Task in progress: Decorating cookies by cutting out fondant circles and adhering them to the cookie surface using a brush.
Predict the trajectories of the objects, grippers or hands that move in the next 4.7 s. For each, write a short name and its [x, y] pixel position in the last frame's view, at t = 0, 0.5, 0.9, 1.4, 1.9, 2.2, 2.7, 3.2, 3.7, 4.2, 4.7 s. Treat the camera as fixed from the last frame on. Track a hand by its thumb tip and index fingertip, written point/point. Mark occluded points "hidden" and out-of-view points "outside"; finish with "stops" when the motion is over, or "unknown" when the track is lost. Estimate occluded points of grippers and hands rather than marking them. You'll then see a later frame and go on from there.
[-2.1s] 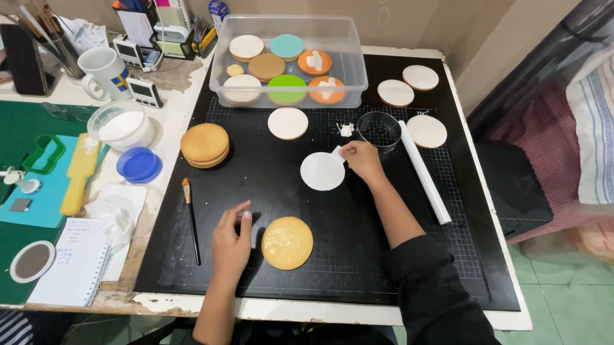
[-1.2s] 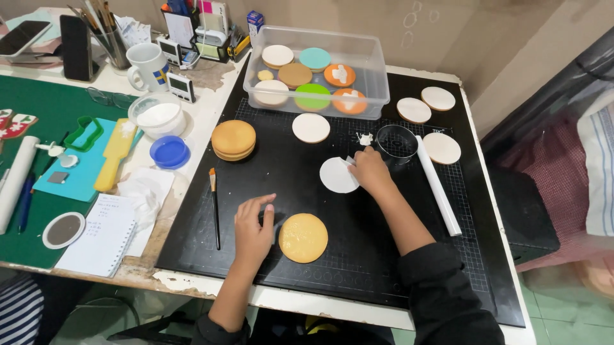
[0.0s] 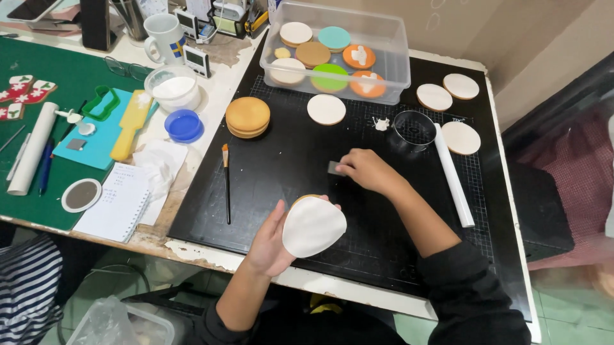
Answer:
white fondant circle: [314, 227] [324, 208] [328, 217] [319, 219] [318, 218] [318, 218] [318, 219] [318, 219] [318, 219] [316, 219] [322, 219]
round golden cookie: [307, 198] [307, 198] [307, 198] hidden hidden hidden hidden hidden hidden hidden [323, 212]
small gray square scraper: [336, 168] [358, 171] stops
left hand: [285, 199]/[327, 196] [307, 190]/[331, 185] [323, 203]/[336, 193] [296, 203]/[308, 192] [295, 202]/[303, 189] [296, 201]/[305, 188] [297, 201]/[303, 187] [295, 201]/[301, 185] [297, 199]/[301, 183] [273, 199]/[269, 179] [268, 219]/[279, 208]
right hand: [338, 167]/[341, 171] [352, 183]/[327, 181] [335, 209]/[326, 195] [333, 209]/[323, 198] [333, 212]/[325, 202] [333, 212]/[324, 203] [331, 209]/[322, 202] [329, 207]/[322, 199] [329, 206]/[323, 198] [345, 205]/[340, 185] [352, 202]/[350, 186]

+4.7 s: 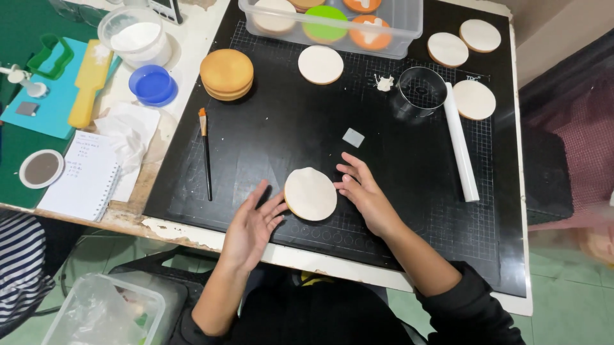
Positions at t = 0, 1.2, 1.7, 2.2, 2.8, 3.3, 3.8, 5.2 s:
white fondant circle: [311, 194] [312, 198] [318, 197] [319, 196] [318, 206] [319, 206] [311, 216] [294, 227]
round golden cookie: [309, 196] [311, 200] [316, 199] [316, 197] [315, 208] [316, 209] [309, 219] [293, 230]
left hand: [251, 196]/[264, 181] [272, 195]/[310, 175] [284, 195]/[318, 177] [281, 190]/[321, 171] [270, 197]/[298, 167] [275, 194]/[305, 168] [264, 200]/[301, 172] [238, 206]/[290, 175]
right hand: [345, 177]/[343, 156] [334, 257]/[316, 226] [323, 267]/[301, 216] [326, 272]/[303, 226] [346, 275]/[317, 234] [334, 275]/[301, 228] [304, 264]/[319, 211] [316, 269]/[324, 210]

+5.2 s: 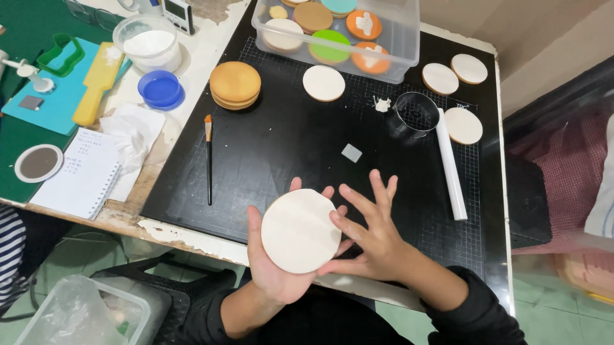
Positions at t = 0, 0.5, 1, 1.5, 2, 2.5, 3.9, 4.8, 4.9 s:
white fondant circle: [301, 231] [322, 230] [318, 222] [326, 224] [311, 229] [325, 229] [315, 237] [317, 221] [318, 222]
round golden cookie: [301, 232] [321, 230] [317, 224] [325, 226] [311, 231] [324, 231] [314, 238] [316, 223] [316, 224]
left hand: [249, 207]/[299, 181] [283, 194]/[340, 180] [282, 193]/[323, 175] [278, 201]/[323, 176] [267, 197]/[319, 176] [289, 201]/[327, 177] [275, 200]/[336, 189] [286, 199]/[319, 179] [286, 199]/[318, 180]
right hand: [319, 273]/[332, 215] [324, 279]/[325, 250] [349, 283]/[310, 250] [313, 274]/[327, 225] [339, 259]/[343, 203] [332, 293]/[321, 244] [366, 309]/[321, 274] [342, 280]/[311, 222] [343, 279]/[308, 225]

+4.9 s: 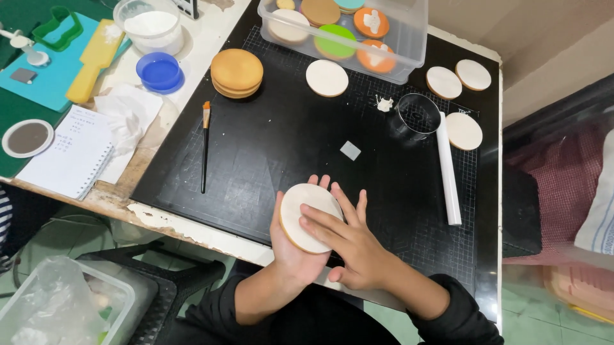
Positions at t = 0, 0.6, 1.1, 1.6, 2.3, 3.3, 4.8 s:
white fondant circle: [312, 218] [311, 221] [303, 222] [319, 231] [310, 234] [313, 223] [312, 226]
round golden cookie: [310, 220] [309, 223] [302, 224] [318, 232] [310, 235] [312, 225] [311, 228]
left hand: [281, 193]/[315, 177] [282, 194]/[316, 181] [271, 196]/[311, 179] [275, 194]/[331, 173] stops
right hand: [334, 278]/[302, 221] [336, 287]/[301, 231] [337, 294]/[298, 255] [310, 284]/[340, 233] [334, 271]/[345, 216] [350, 293]/[305, 255] [329, 293]/[304, 250]

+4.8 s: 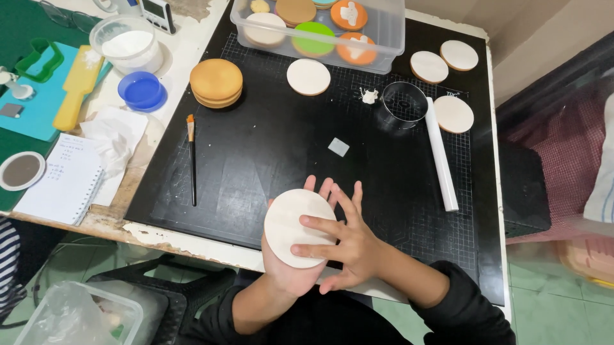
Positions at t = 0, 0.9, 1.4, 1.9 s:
white fondant circle: [300, 228] [299, 227] [297, 232] [267, 232]
round golden cookie: [299, 230] [298, 229] [296, 233] [267, 233]
left hand: [273, 200]/[312, 176] [270, 200]/[310, 177] [244, 215]/[296, 174] [220, 204]/[279, 170]
right hand: [322, 294]/[295, 252] [323, 296]/[292, 260] [289, 279]/[304, 231] [319, 253]/[325, 189]

